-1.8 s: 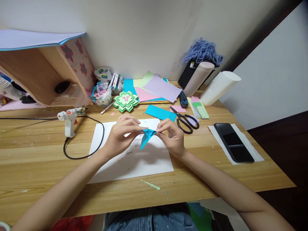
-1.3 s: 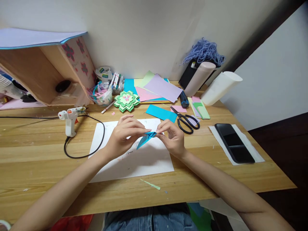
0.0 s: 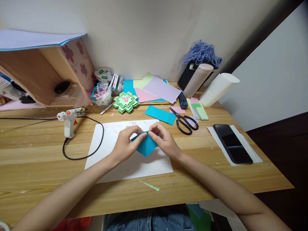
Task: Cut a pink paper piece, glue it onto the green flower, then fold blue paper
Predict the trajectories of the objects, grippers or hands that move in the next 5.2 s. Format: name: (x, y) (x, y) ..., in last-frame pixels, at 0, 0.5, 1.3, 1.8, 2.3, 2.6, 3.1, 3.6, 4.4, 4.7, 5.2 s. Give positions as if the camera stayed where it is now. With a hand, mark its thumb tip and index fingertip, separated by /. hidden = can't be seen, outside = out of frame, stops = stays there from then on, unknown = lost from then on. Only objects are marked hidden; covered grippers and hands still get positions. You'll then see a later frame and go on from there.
blue folded origami paper: (146, 144) (145, 137) (144, 136) (143, 140) (143, 130) (143, 128) (143, 131) (143, 130) (143, 131) stops
left hand: (146, 133)/(143, 138) (144, 131)/(143, 131) (140, 128)/(141, 136) (140, 129)/(139, 137) (140, 128)/(141, 132) (140, 127)/(142, 131) (140, 129)/(143, 134) (143, 129)/(148, 137) (142, 132)/(142, 133) (140, 134)/(140, 130) (140, 135)/(143, 134)
right hand: (149, 133)/(150, 134) (148, 128)/(150, 133) (149, 127)/(150, 132) (146, 133)/(149, 136) (150, 131)/(149, 119) (150, 131)/(150, 125) (150, 127)/(152, 124) (147, 132)/(148, 131) (151, 130)/(151, 129) (152, 133)/(150, 131) (150, 136)/(148, 134)

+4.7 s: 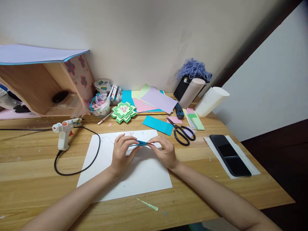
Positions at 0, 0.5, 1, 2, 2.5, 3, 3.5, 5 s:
blue folded origami paper: (141, 143) (142, 145) (144, 145) (141, 150) (147, 152) (147, 155) (144, 155) (144, 152)
left hand: (138, 147)/(138, 143) (138, 147)/(141, 146) (138, 145)/(140, 145) (142, 150)/(143, 151) (143, 149)/(145, 149) (143, 147)/(144, 149) (142, 150)/(143, 151) (142, 148)/(144, 153)
right hand: (150, 145)/(148, 144) (148, 148)/(146, 147) (149, 144)/(148, 143) (148, 150)/(145, 148) (149, 148)/(147, 148) (152, 145)/(148, 145) (150, 152)/(146, 151) (149, 153)/(146, 151)

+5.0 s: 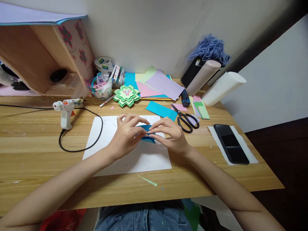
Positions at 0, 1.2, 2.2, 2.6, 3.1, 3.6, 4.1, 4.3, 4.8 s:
blue folded origami paper: (147, 134) (147, 140) (147, 144) (145, 145) (147, 144) (146, 130) stops
left hand: (145, 131)/(147, 136) (146, 139)/(147, 138) (143, 139)/(146, 140) (142, 138)/(144, 140) (146, 140)/(148, 142) (146, 133)/(141, 135) (148, 134)/(144, 135) (147, 133)/(145, 136) (150, 135)/(144, 136)
right hand: (152, 135)/(149, 134) (151, 136)/(150, 137) (151, 138)/(149, 140) (150, 138)/(148, 140) (151, 137)/(148, 139) (152, 128)/(152, 127) (150, 131)/(151, 131) stops

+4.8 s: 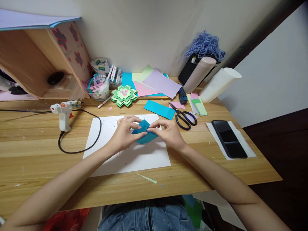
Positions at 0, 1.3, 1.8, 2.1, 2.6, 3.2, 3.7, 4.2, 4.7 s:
blue folded origami paper: (144, 132) (147, 137) (147, 138) (145, 139) (144, 137) (145, 138) (144, 139) (144, 141) (142, 128)
left hand: (148, 133)/(142, 135) (149, 136)/(145, 138) (147, 135)/(146, 139) (147, 135)/(144, 139) (148, 138)/(144, 140) (146, 138)/(143, 140) (144, 142)/(138, 144) (143, 141)/(141, 144) (143, 133)/(141, 136)
right hand: (148, 129)/(149, 130) (147, 129)/(149, 131) (147, 131)/(148, 132) (147, 132)/(147, 132) (151, 133)/(150, 136) (149, 134)/(148, 136) (147, 136)/(146, 139) (148, 140)/(144, 142) (146, 138)/(147, 128)

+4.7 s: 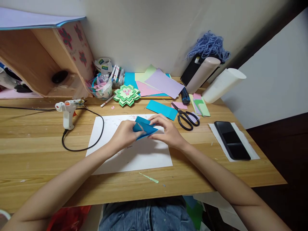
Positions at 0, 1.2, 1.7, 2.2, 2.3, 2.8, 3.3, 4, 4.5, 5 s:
blue folded origami paper: (144, 128) (151, 130) (147, 129) (145, 127) (144, 128) (149, 142) (147, 134) (148, 139) stops
left hand: (146, 133)/(143, 135) (146, 127)/(145, 132) (142, 124)/(140, 129) (144, 123)/(142, 126) (145, 123)/(142, 127) (149, 134)/(143, 140) (146, 126)/(145, 131) (146, 129)/(146, 137) (144, 129)/(146, 135) (146, 127)/(143, 135)
right hand: (148, 137)/(150, 127) (153, 123)/(149, 121) (145, 138)/(145, 127) (145, 131)/(147, 133) (145, 133)/(146, 134) (150, 130)/(147, 132) (149, 127)/(148, 126) (150, 130)/(146, 129) (148, 133)/(144, 133) (151, 131)/(146, 130)

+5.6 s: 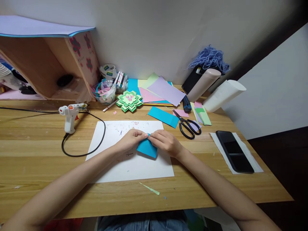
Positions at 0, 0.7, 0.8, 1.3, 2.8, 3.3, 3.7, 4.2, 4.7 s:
blue folded origami paper: (147, 147) (149, 145) (149, 145) (149, 146) (149, 125) (149, 127) stops
left hand: (149, 135)/(142, 142) (149, 136)/(148, 141) (149, 136)/(148, 141) (149, 137)/(146, 141) (147, 129)/(149, 134) (149, 132)/(149, 138) (151, 133)/(150, 140) (150, 134)/(149, 141) (150, 137)/(150, 141)
right hand: (151, 142)/(147, 141) (150, 139)/(154, 138) (150, 139)/(154, 138) (152, 140)/(151, 138) (153, 136)/(148, 135) (151, 138)/(149, 137) (151, 138)/(150, 138) (151, 138)/(150, 138) (152, 135)/(152, 136)

